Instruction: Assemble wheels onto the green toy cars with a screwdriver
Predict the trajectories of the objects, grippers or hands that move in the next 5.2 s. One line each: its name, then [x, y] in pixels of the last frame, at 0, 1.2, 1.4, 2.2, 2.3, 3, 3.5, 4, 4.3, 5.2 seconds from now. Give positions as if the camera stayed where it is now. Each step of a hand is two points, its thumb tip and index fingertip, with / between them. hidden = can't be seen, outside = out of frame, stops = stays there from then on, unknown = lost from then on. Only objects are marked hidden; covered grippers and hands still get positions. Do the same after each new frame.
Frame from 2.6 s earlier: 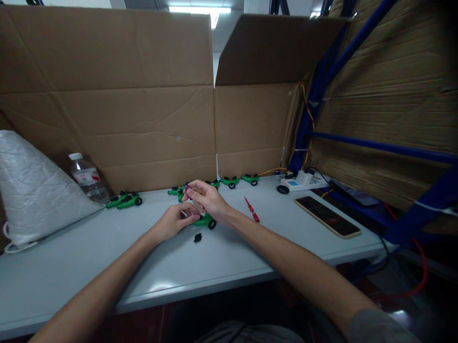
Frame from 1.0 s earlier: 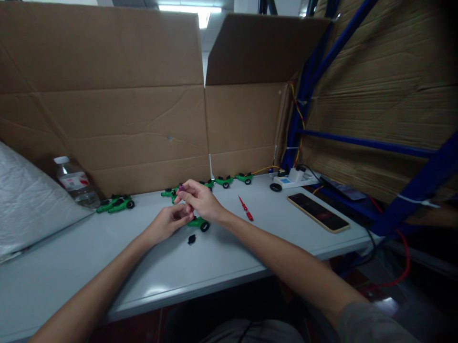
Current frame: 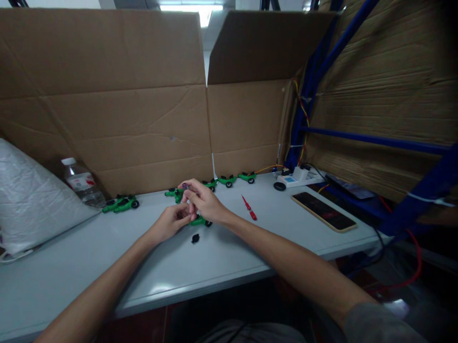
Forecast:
green toy car: [201, 220] [193, 216] [191, 214] [182, 214] [183, 213] [180, 199] [180, 197] [183, 196] [185, 197] [188, 200]
purple-handled screwdriver: [186, 191] [232, 215] [233, 215] [226, 202] stops
small black plastic part: [195, 238] [195, 238] [195, 238] [193, 215] [193, 212] [193, 193] [193, 193] [195, 192] [194, 193] [194, 200]
left hand: [197, 217]/[192, 221] [187, 213]/[188, 213] [184, 211]/[185, 211] [188, 212]/[185, 209] [189, 213]/[185, 211] [187, 206]/[179, 194] [187, 203]/[181, 197] [188, 203]/[185, 191] [191, 207]/[183, 189] [194, 213]/[187, 195]
right hand: [183, 193]/[183, 192] [224, 198]/[222, 191] [224, 198]/[223, 192] [193, 221]/[191, 221] [195, 209]/[192, 210] [192, 196]/[194, 192] [191, 194]/[194, 192] [194, 192]/[198, 192] [194, 190]/[199, 193] [191, 194]/[200, 196]

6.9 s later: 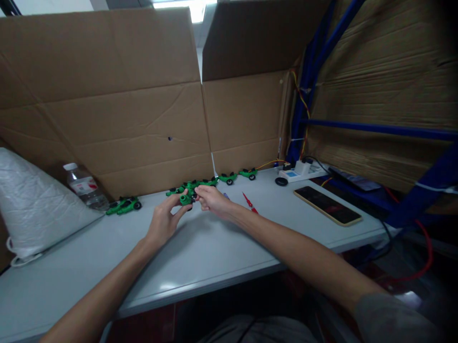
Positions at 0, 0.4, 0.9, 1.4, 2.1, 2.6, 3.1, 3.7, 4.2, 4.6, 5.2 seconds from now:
green toy car: [188, 196] [183, 196] [182, 201] [184, 197] [185, 201] [184, 202] [186, 202] [189, 204] [185, 207] [182, 209] [185, 203]
small black plastic part: [195, 193] [191, 192] [189, 196] [192, 194] [192, 197] [192, 198] [190, 197] [196, 199] [191, 200] [187, 202] [193, 201]
left hand: [190, 208]/[190, 196] [188, 202]/[188, 193] [183, 198]/[186, 206] [189, 202]/[188, 200] [189, 208]/[189, 196] [187, 205]/[186, 200] unknown
right hand: [195, 189]/[197, 197] [194, 193]/[197, 197] [192, 202]/[194, 203] [195, 194]/[199, 201] [195, 197]/[199, 202] [196, 200]/[202, 202] [195, 202]/[200, 207] [195, 193]/[198, 202] [195, 201]/[196, 206] [190, 207]/[192, 209] [194, 198]/[198, 204]

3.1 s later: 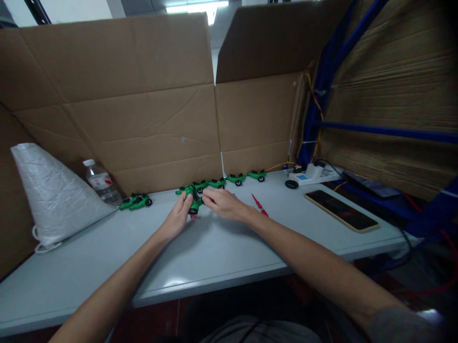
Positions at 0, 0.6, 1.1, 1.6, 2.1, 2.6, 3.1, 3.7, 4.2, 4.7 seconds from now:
green toy car: [197, 200] [199, 201] [195, 204] [192, 206] [195, 200] [194, 202] [199, 212] [202, 214] stops
small black plastic part: [200, 194] [206, 197] [201, 198] [197, 199] [203, 199] [200, 196] [203, 209] [208, 213] stops
right hand: [205, 200]/[209, 205] [205, 191]/[208, 200] [204, 199]/[206, 204] [200, 204]/[201, 207] [204, 196]/[208, 202] [228, 196]/[229, 197] [230, 212]/[230, 212] [220, 195]/[219, 198] [210, 194]/[207, 197] [206, 209]/[204, 207]

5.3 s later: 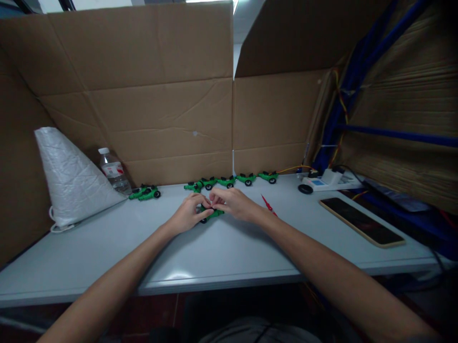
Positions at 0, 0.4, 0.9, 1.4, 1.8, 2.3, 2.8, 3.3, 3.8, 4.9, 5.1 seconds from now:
purple-handled screwdriver: [249, 198] [249, 198] [249, 198] [249, 198] [249, 200] [248, 202] [231, 185] [222, 189] [225, 187] [221, 187] [220, 186]
left hand: [214, 211]/[210, 211] [213, 211]/[211, 210] [213, 211]/[210, 210] [213, 210]/[211, 209] [213, 210]/[211, 208] [213, 210]/[213, 207] [219, 216]/[220, 213] stops
right hand: [214, 207]/[211, 204] [215, 206]/[213, 203] [213, 204]/[214, 209] [215, 204]/[215, 209] [223, 194]/[221, 194] [239, 201]/[246, 196] [229, 170]/[228, 171] [219, 180]/[221, 180] [220, 179]/[223, 178] [217, 182]/[217, 179] [217, 179]/[212, 178]

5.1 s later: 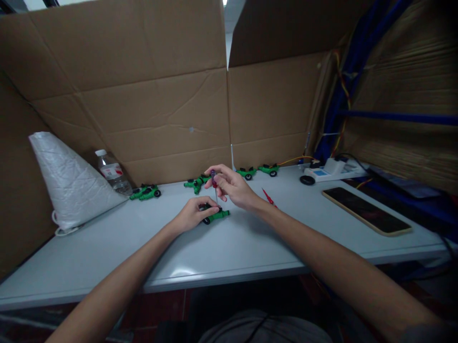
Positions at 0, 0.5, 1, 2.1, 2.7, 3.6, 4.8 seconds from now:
right hand: [213, 176]/[209, 174] [213, 174]/[211, 178] [211, 178]/[209, 181] [211, 180]/[210, 181] [208, 183]/[206, 185] [210, 181]/[214, 179] [212, 177]/[211, 180]

